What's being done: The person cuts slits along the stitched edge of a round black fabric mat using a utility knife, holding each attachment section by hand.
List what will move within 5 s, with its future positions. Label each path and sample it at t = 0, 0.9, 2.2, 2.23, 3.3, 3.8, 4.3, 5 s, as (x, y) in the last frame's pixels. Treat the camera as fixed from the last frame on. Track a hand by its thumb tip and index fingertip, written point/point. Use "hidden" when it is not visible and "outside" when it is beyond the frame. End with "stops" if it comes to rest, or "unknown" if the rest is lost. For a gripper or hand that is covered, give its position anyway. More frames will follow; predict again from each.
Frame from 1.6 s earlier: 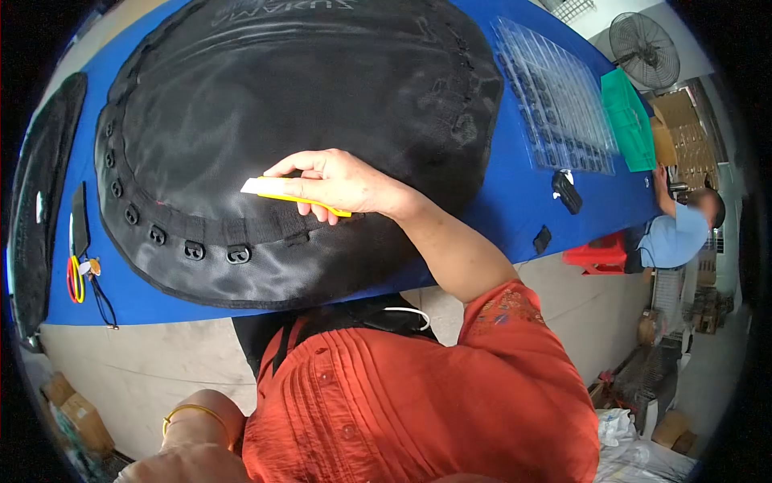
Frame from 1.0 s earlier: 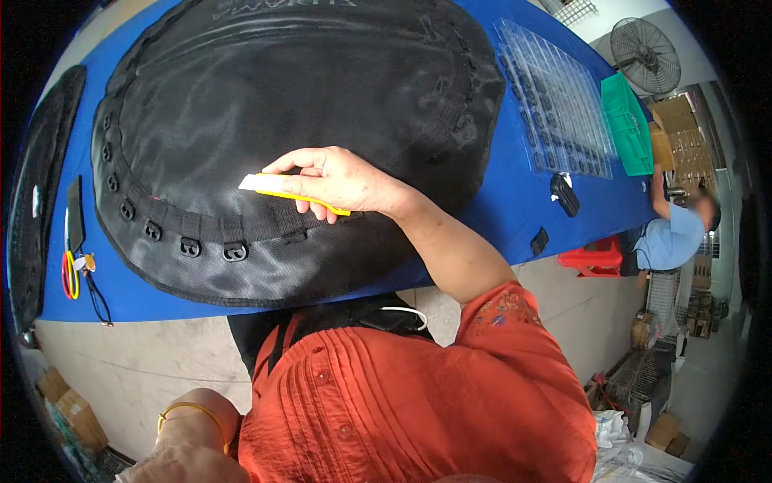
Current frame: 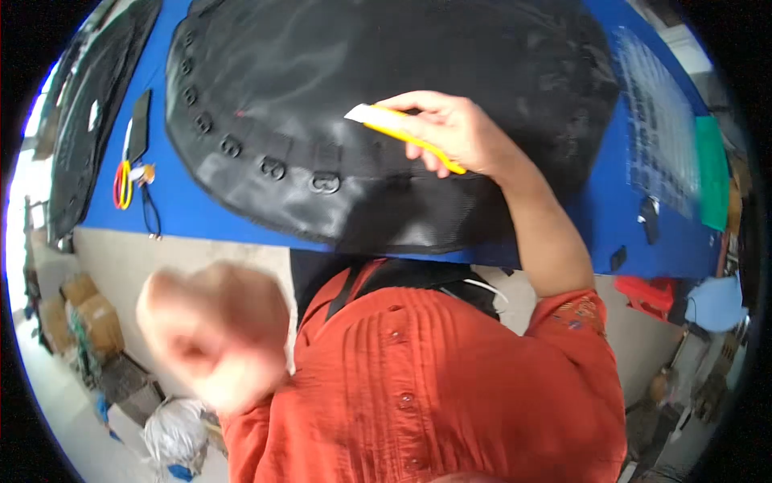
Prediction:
yellow utility knife: (407, 135) (390, 156) (380, 173) (381, 174) (375, 168) (370, 168) stops
left hand: (262, 335)/(211, 328) (335, 195)/(332, 184) (343, 199)/(338, 184) stops
right hand: (401, 126)/(378, 110) (386, 169)/(368, 141) (386, 182)/(361, 159) (385, 183)/(361, 161) (384, 175)/(356, 154) (378, 176)/(349, 154) stops

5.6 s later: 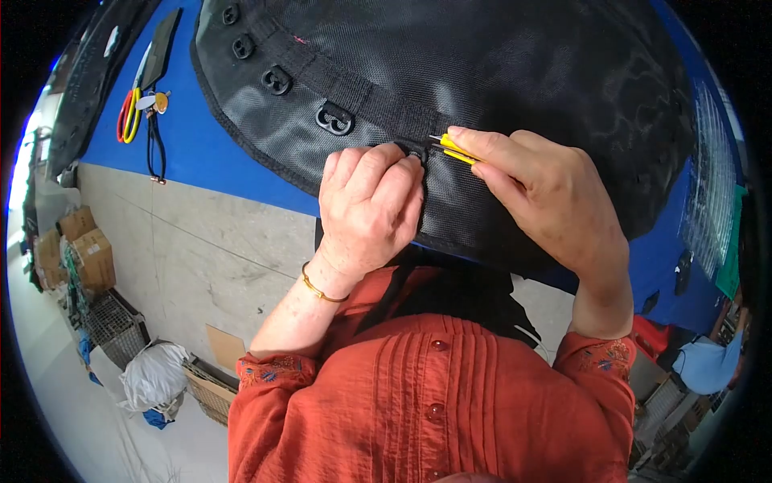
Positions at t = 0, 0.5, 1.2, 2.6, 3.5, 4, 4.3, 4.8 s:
yellow utility knife: (473, 156) (500, 126) (495, 93) (519, 77) (526, 73) (528, 73) (529, 80) (527, 84)
left hand: (413, 176)/(416, 160) (409, 173)/(411, 160) (403, 165)/(406, 158) (398, 164)/(397, 160) (398, 169)/(400, 163) (407, 172)/(403, 158) (419, 159)/(414, 140) (425, 153)/(415, 152)
right hand: (480, 168)/(461, 135) (497, 136)/(480, 101) (496, 126)/(478, 70) (524, 92)/(505, 49) (532, 89)/(509, 48) (535, 90)/(513, 48) (537, 90)/(513, 54) (534, 90)/(511, 57)

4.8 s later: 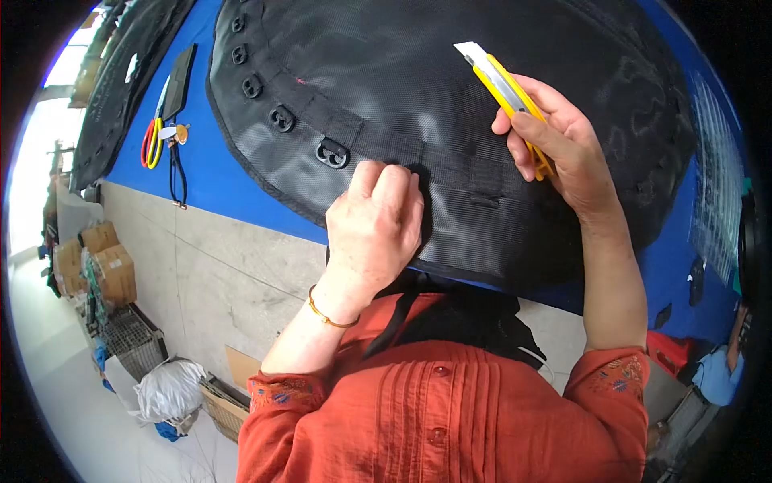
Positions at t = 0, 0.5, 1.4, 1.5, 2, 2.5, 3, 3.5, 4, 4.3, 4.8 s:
yellow utility knife: (510, 105) (514, 98) (513, 98) (511, 99) (498, 140) (476, 176) (459, 176) (459, 178) (457, 178) (454, 181) (449, 186)
left hand: (417, 183)/(406, 182) (467, 306)/(462, 307) (509, 398)/(521, 401) (456, 256)/(464, 247) (399, 190)/(392, 173) (400, 198)/(399, 174) (403, 198)/(403, 176) (404, 196)/(405, 175) (405, 197)/(406, 175) (404, 198)/(406, 177) (410, 203)/(407, 179)
right hand: (514, 111)/(494, 80) (519, 104)/(497, 79) (517, 104)/(496, 74) (516, 106)/(495, 75) (505, 154)/(480, 117) (481, 186)/(457, 153) (473, 192)/(444, 156) (480, 193)/(446, 156) (471, 195)/(441, 156) (477, 194)/(442, 158) (482, 204)/(445, 169)

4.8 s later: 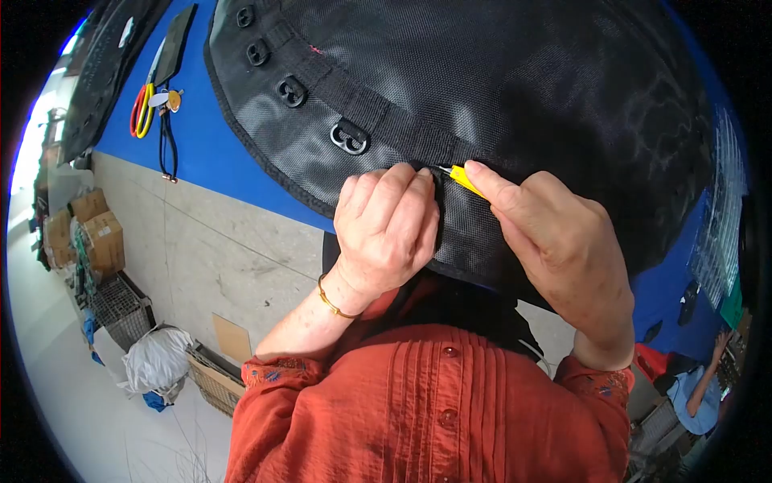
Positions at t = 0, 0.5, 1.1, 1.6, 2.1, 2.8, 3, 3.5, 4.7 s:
yellow utility knife: (475, 187) (479, 191) (491, 196) (497, 188) (489, 186) (508, 200) (531, 191) (502, 196) (500, 192)
right hand: (506, 210)/(474, 169) (510, 214)/(481, 173) (518, 217)/(492, 178) (518, 202)/(487, 160) (509, 201)/(473, 159) (521, 210)/(494, 170) (526, 212)/(518, 159) (525, 216)/(499, 180) (525, 208)/(494, 180)

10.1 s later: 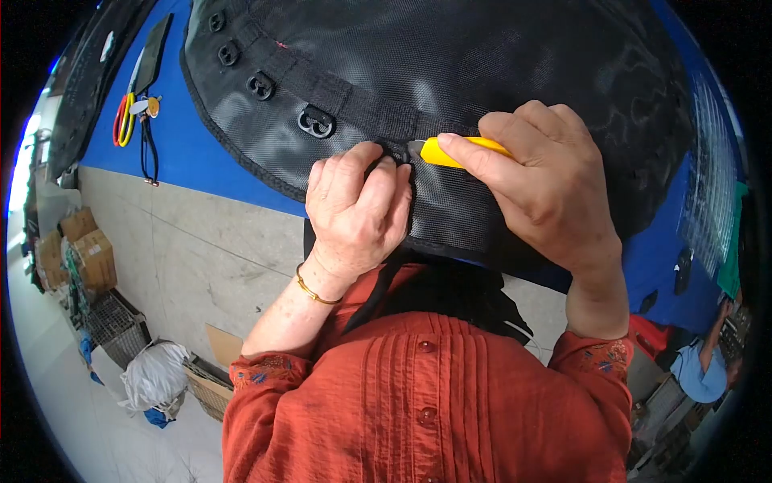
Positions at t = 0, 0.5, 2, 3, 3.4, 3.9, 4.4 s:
right hand: (485, 166)/(451, 141) (483, 164)/(453, 140) (479, 164)/(452, 137) (472, 161)/(447, 135) (471, 159)/(446, 134) (469, 160)/(447, 135) (479, 163)/(462, 147)

